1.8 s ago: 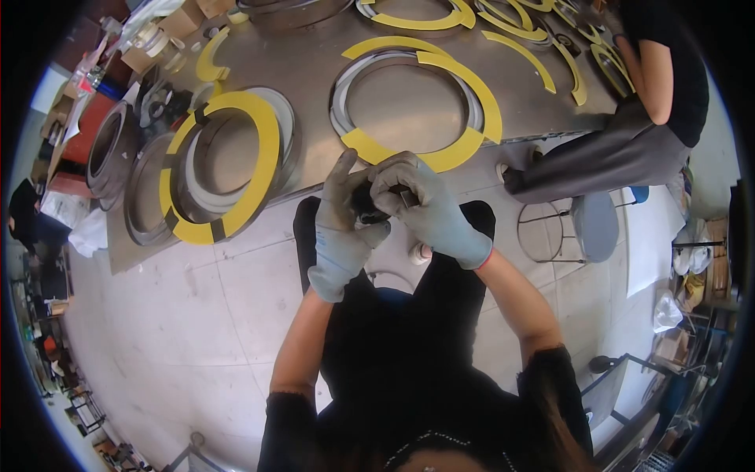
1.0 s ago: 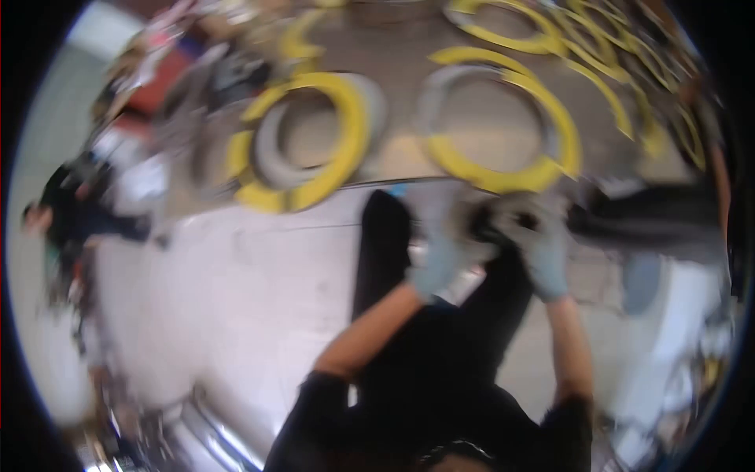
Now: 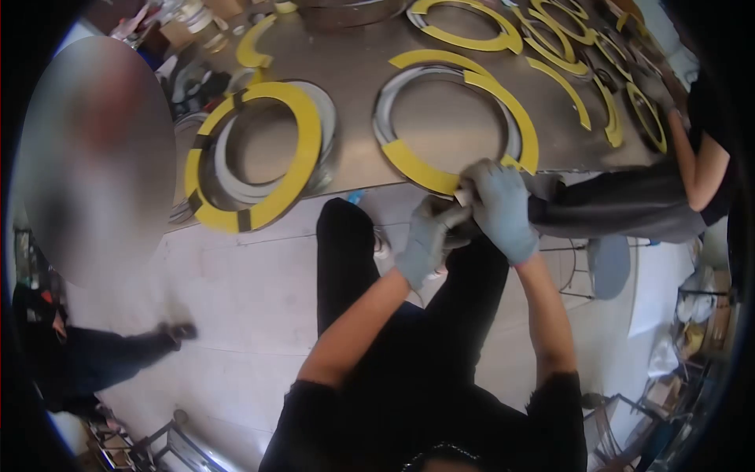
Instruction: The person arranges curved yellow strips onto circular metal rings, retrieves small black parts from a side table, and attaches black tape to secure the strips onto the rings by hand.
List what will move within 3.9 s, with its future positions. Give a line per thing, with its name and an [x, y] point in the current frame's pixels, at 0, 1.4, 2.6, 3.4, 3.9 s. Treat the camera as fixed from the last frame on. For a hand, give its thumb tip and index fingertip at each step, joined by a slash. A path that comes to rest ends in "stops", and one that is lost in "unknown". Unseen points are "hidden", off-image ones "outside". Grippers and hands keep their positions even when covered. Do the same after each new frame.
black tape roll: [458, 219] [437, 234] [444, 193] [433, 228] [428, 217]
metal ring with yellow strips: [452, 130] [456, 152] [441, 161] [441, 145] [443, 147]
left hand: [465, 210]/[455, 201] [444, 233]/[438, 193] [428, 210]/[412, 196] [425, 191]/[417, 178] [438, 229]/[434, 209]
right hand: [469, 191]/[468, 179] [465, 248]/[474, 237] [492, 222]/[484, 219] [438, 239]/[433, 234] [463, 212]/[468, 185]

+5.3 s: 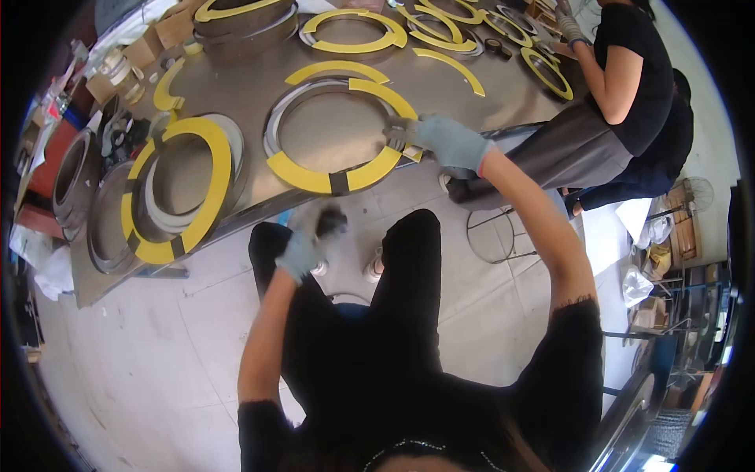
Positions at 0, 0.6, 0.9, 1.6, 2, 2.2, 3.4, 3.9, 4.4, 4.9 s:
black tape roll: [332, 221] [337, 165] [335, 169] [335, 175] [361, 210] [377, 233] [370, 219] [371, 221] [363, 178] [356, 169]
metal ring with yellow strips: [340, 135] [356, 139] [358, 140] [352, 142] [356, 139] [356, 139] [354, 140] [358, 142] [355, 153] [349, 153]
left hand: [334, 236]/[336, 201] [346, 174]/[327, 131] [348, 177]/[329, 136] [356, 187]/[319, 139] [386, 226]/[337, 164] [396, 245]/[375, 195] [364, 194]/[350, 182] [356, 191]/[347, 187] [362, 204]/[348, 192] [342, 190]/[337, 188]
right hand: [420, 154]/[392, 132] [379, 204]/[372, 171] [383, 205]/[378, 176] [370, 203]/[362, 171] [375, 214]/[373, 184] [388, 222]/[387, 212] [391, 195]/[390, 174] [368, 233]/[361, 219] [392, 202]/[388, 200] [364, 147]/[358, 156]

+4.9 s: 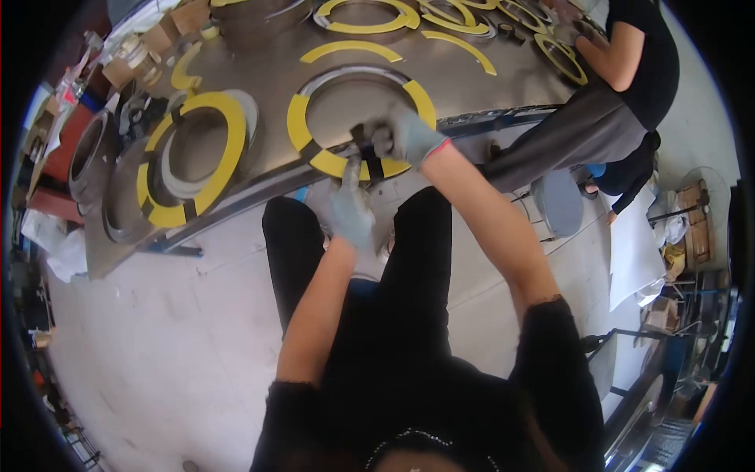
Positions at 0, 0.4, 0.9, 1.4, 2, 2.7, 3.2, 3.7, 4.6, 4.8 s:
black tape roll: [367, 137] [375, 192] [366, 144] [373, 167] [364, 169] [355, 180] [322, 148] [367, 147] [331, 140] [327, 127]
metal ring with yellow strips: [361, 123] [360, 122] [358, 122] [350, 108] [350, 108] [350, 106] [340, 105] [336, 115] stops
curved yellow strip: [350, 46] [350, 46] [350, 46] [350, 46] [350, 46] [350, 46] [350, 46] [402, 73] [418, 92] [416, 97]
small metal blade: hidden hidden hidden hidden [372, 177] hidden hidden hidden hidden [424, 141]
left hand: [353, 158]/[348, 157] [351, 150]/[339, 152] [346, 156]/[338, 152] [368, 174]/[347, 154] [368, 170]/[361, 164] [358, 196]/[358, 168] [341, 166]/[302, 130] [377, 155]/[348, 120] [339, 149]/[318, 117] [341, 139]/[315, 106]
right hand: [374, 114]/[368, 123] [371, 186]/[366, 183] [382, 123]/[380, 141] [405, 166]/[389, 163] [378, 177]/[376, 182] [406, 143]/[394, 124] [352, 79]/[351, 70] [432, 117]/[421, 100] [434, 134]/[416, 117] [429, 140]/[411, 124]

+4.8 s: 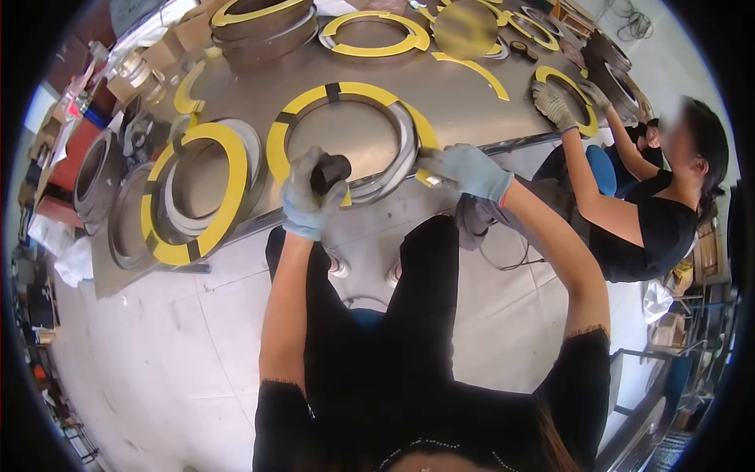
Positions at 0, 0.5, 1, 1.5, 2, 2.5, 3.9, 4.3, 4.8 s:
black tape roll: [330, 172] [331, 167] [329, 179] [319, 184] [324, 183] [334, 202] [359, 230] stops
curved yellow strip: [426, 132] [470, 205] [420, 149] [410, 149] [403, 151] [398, 143] [406, 153] stops
small metal blade: [433, 181] [404, 182] [370, 183] [375, 199] [370, 200] hidden hidden hidden hidden
left hand: [345, 184]/[317, 150] [345, 178]/[315, 145] [341, 194]/[312, 157] [331, 198]/[300, 163] [337, 195]/[307, 161] [351, 222]/[299, 169] [352, 207]/[336, 188] [348, 204]/[331, 194] [351, 205]/[339, 197]
right hand: [438, 179]/[420, 163] [415, 270]/[412, 246] [375, 206]/[374, 179] [373, 215]/[365, 187] [368, 216]/[357, 190] [346, 212]/[340, 165] [383, 206]/[372, 185] [392, 224]/[399, 210] [358, 239]/[352, 229]

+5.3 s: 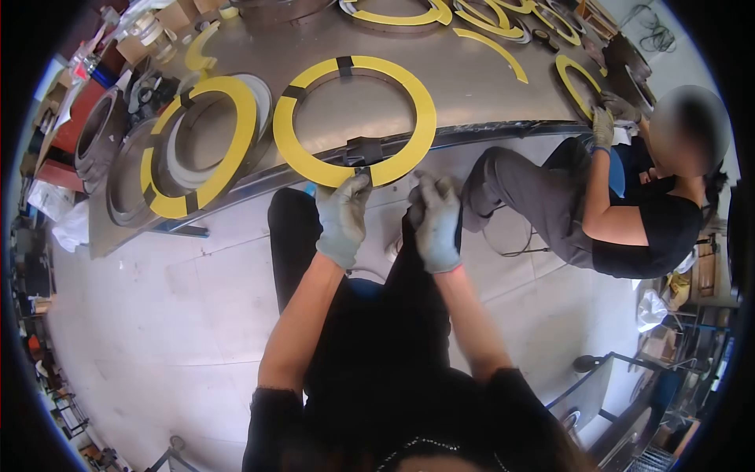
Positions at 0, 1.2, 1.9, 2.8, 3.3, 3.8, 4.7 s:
black tape roll: [363, 150] [365, 153] [364, 180] [364, 180] [362, 178] [359, 205] [300, 117]
metal ring with yellow strips: [354, 122] [354, 124] [358, 106] [358, 106] [358, 106] [358, 106] [369, 105]
curved yellow strip: [425, 127] [425, 127] [425, 127] [425, 127] [425, 127] [425, 127] [339, 152]
small metal blade: hidden hidden hidden [427, 176] [377, 189] hidden hidden
left hand: [359, 176]/[345, 162] [340, 166]/[332, 163] [346, 180]/[337, 173] [355, 199]/[341, 174] [373, 178]/[370, 164] [365, 215]/[370, 183] [321, 124]/[279, 95]
right hand: [419, 176]/[409, 174] [384, 147]/[376, 157] [402, 180]/[411, 165] [428, 188]/[423, 181] [384, 199]/[384, 200] [404, 207]/[402, 199] [364, 170]/[367, 148]

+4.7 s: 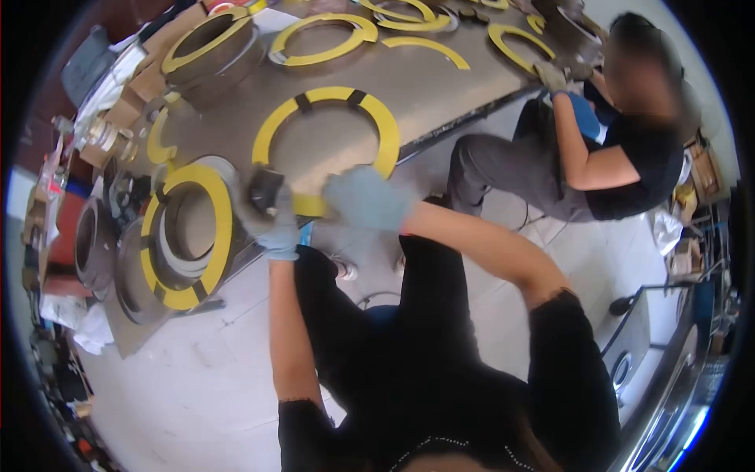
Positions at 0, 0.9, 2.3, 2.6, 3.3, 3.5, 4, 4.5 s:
black tape roll: [265, 189] [315, 179] [360, 209] [360, 218] [346, 193] [348, 192] [362, 236] [344, 192]
metal ring with yellow strips: [326, 151] [332, 143] [322, 142] [325, 149] [326, 170] [325, 170] [322, 160] [326, 169]
curved yellow strip: [313, 205] [275, 177] [279, 184] [282, 194] [282, 219] [280, 219] [280, 206] [281, 214]
left hand: [286, 190]/[240, 175] [325, 182]/[297, 145] [347, 187]/[333, 181] [342, 189]/[332, 185] [327, 214]/[327, 211] [329, 213]/[327, 209] [314, 200]/[314, 200] [318, 209]/[320, 204]
right hand: [341, 214]/[336, 192] [410, 169]/[399, 165] [358, 164]/[364, 152] [376, 225]/[374, 220] [393, 205]/[390, 203] [370, 192]/[369, 200] [362, 243]/[357, 244] [356, 187]/[356, 200]

